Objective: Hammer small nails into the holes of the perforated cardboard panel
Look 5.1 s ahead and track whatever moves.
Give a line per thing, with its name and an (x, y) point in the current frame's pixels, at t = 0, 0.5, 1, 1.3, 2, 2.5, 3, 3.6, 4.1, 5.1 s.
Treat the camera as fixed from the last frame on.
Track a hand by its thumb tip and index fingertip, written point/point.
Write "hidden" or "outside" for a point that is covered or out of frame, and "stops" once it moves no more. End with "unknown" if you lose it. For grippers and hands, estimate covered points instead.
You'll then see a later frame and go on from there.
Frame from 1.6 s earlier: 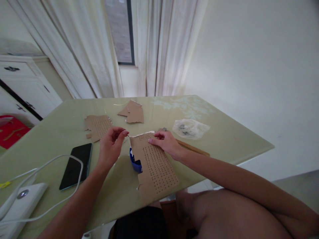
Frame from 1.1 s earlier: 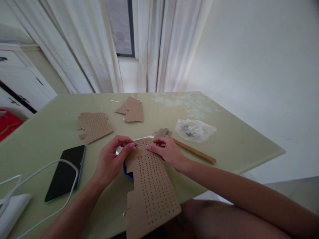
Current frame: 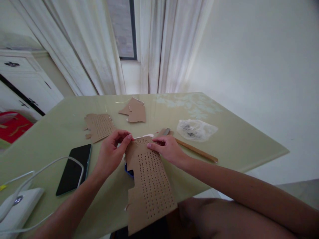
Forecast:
long perforated cardboard panel: (148, 178) (144, 183) (149, 182) (149, 183) (149, 185) stops
small metal nail: (133, 138) (129, 145) (134, 147) (135, 147) (135, 149) stops
left hand: (133, 137)/(131, 138) (126, 143)/(126, 144) (132, 144)/(133, 144) (133, 144)/(133, 144) (133, 145)/(134, 146) (133, 146)/(135, 146) (133, 146)/(135, 146) (133, 146)/(135, 147) (133, 146)/(136, 147) (134, 147)/(137, 149)
right hand: (146, 144)/(149, 147) (144, 148)/(149, 150) (146, 149)/(151, 147) (146, 152)/(152, 147) (146, 151)/(152, 150) (146, 151)/(152, 150) (145, 151)/(152, 150) (146, 151)/(152, 151) (146, 151)/(152, 151) (146, 147)/(153, 151)

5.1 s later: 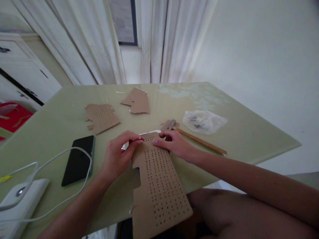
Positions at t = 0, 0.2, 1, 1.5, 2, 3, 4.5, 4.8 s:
wooden-handled hammer: (194, 138) (186, 132) (172, 116) (168, 122) (170, 122) (165, 134) (175, 139) (174, 139)
left hand: (139, 139)/(143, 141) (140, 139)/(142, 141) (142, 139)/(144, 141) (143, 139)/(144, 141) (148, 145)/(147, 137) (148, 145)/(145, 136) (117, 138)/(117, 141) (117, 139)/(116, 140)
right hand: (152, 139)/(159, 143) (170, 123)/(172, 125) (161, 112)/(164, 117) (153, 121)/(153, 124) (156, 121)/(155, 125) (152, 133)/(156, 136) (155, 144)/(161, 137) (154, 146)/(162, 139)

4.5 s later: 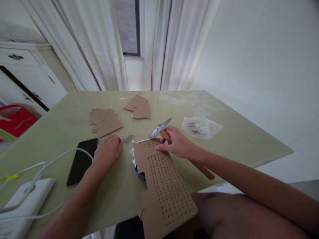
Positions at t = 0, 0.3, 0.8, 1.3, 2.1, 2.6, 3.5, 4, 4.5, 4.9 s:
long perforated cardboard panel: (161, 182) (161, 183) (161, 185) (161, 186) (160, 186) (159, 186) stops
wooden-handled hammer: (174, 143) (174, 143) (174, 143) (174, 143) (174, 143) (172, 131) (167, 132) (171, 130) (168, 135) (168, 139)
small metal nail: hidden hidden (143, 142) (147, 147) stops
left hand: (120, 141)/(119, 144) (119, 142)/(118, 144) (142, 143)/(141, 142) (145, 146)/(144, 145) (144, 146)/(145, 146) (145, 147)/(147, 147) (146, 148)/(148, 149) (149, 153)/(148, 148) (150, 154)/(149, 145) (150, 154)/(150, 144)
right hand: (156, 147)/(162, 141) (155, 149)/(162, 143) (155, 150)/(164, 143) (154, 150)/(163, 143) (154, 150)/(163, 143) (160, 131)/(167, 137) (154, 134)/(158, 139) (159, 130)/(162, 135) (155, 137)/(160, 141) (153, 141)/(159, 144)

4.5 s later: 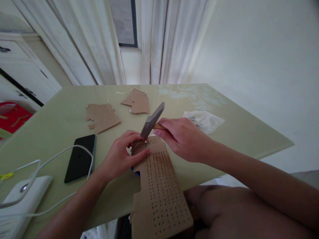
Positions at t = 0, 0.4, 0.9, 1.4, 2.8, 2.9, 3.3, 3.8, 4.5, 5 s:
wooden-handled hammer: (167, 129) (167, 134) (167, 135) (173, 133) (175, 135) (175, 135) (175, 135) (169, 132) (169, 133) (170, 129)
left hand: (149, 150)/(148, 140) (149, 149)/(149, 139) (148, 148)/(146, 136) (121, 135)/(121, 135) (146, 143)/(147, 141) (145, 143)/(147, 141) (145, 142)/(148, 141) (146, 144)/(148, 144) stops
right hand: (154, 132)/(159, 136) (152, 136)/(158, 139) (152, 138)/(158, 140) (159, 135)/(162, 139) (160, 136)/(164, 139) (160, 136)/(164, 140) (160, 136)/(164, 140) (155, 132)/(161, 137) stops

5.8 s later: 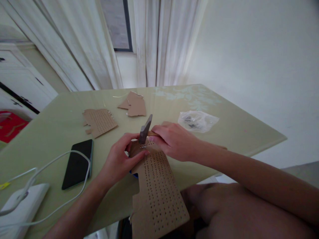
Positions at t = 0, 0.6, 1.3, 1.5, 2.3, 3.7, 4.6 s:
wooden-handled hammer: (164, 135) (166, 138) (167, 138) (167, 138) (174, 136) (172, 135) (171, 129)
small metal nail: hidden hidden hidden hidden (142, 135) (147, 144) (149, 145)
left hand: (146, 150)/(142, 139) (121, 134)/(120, 133) (118, 140)/(118, 142) (117, 138)/(117, 140) (141, 137)/(140, 134) (146, 145)/(147, 145) (147, 146)/(147, 146)
right hand: (149, 139)/(155, 141) (152, 140)/(159, 143) (153, 141)/(160, 144) (153, 140)/(160, 143) (160, 138)/(165, 142) (159, 136)/(163, 140) (155, 131)/(156, 133)

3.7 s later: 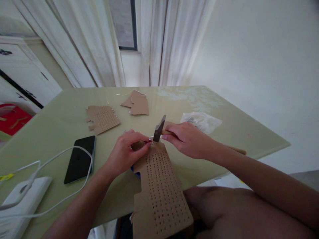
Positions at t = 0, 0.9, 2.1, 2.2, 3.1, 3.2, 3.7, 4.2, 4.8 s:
wooden-handled hammer: (176, 135) (175, 128) (174, 136) (175, 138) (180, 139) stops
small metal nail: hidden hidden hidden hidden (131, 124) (139, 130) (154, 144) stops
left hand: (148, 144)/(150, 144) (150, 145)/(150, 145) (146, 139)/(144, 130) (127, 127)/(128, 125) (129, 126)/(131, 124) (137, 129)/(138, 129) (152, 143)/(153, 143) stops
right hand: (162, 135)/(166, 140) (160, 130)/(160, 132) (159, 138)/(163, 141) (160, 140)/(166, 144) (165, 141)/(173, 146) stops

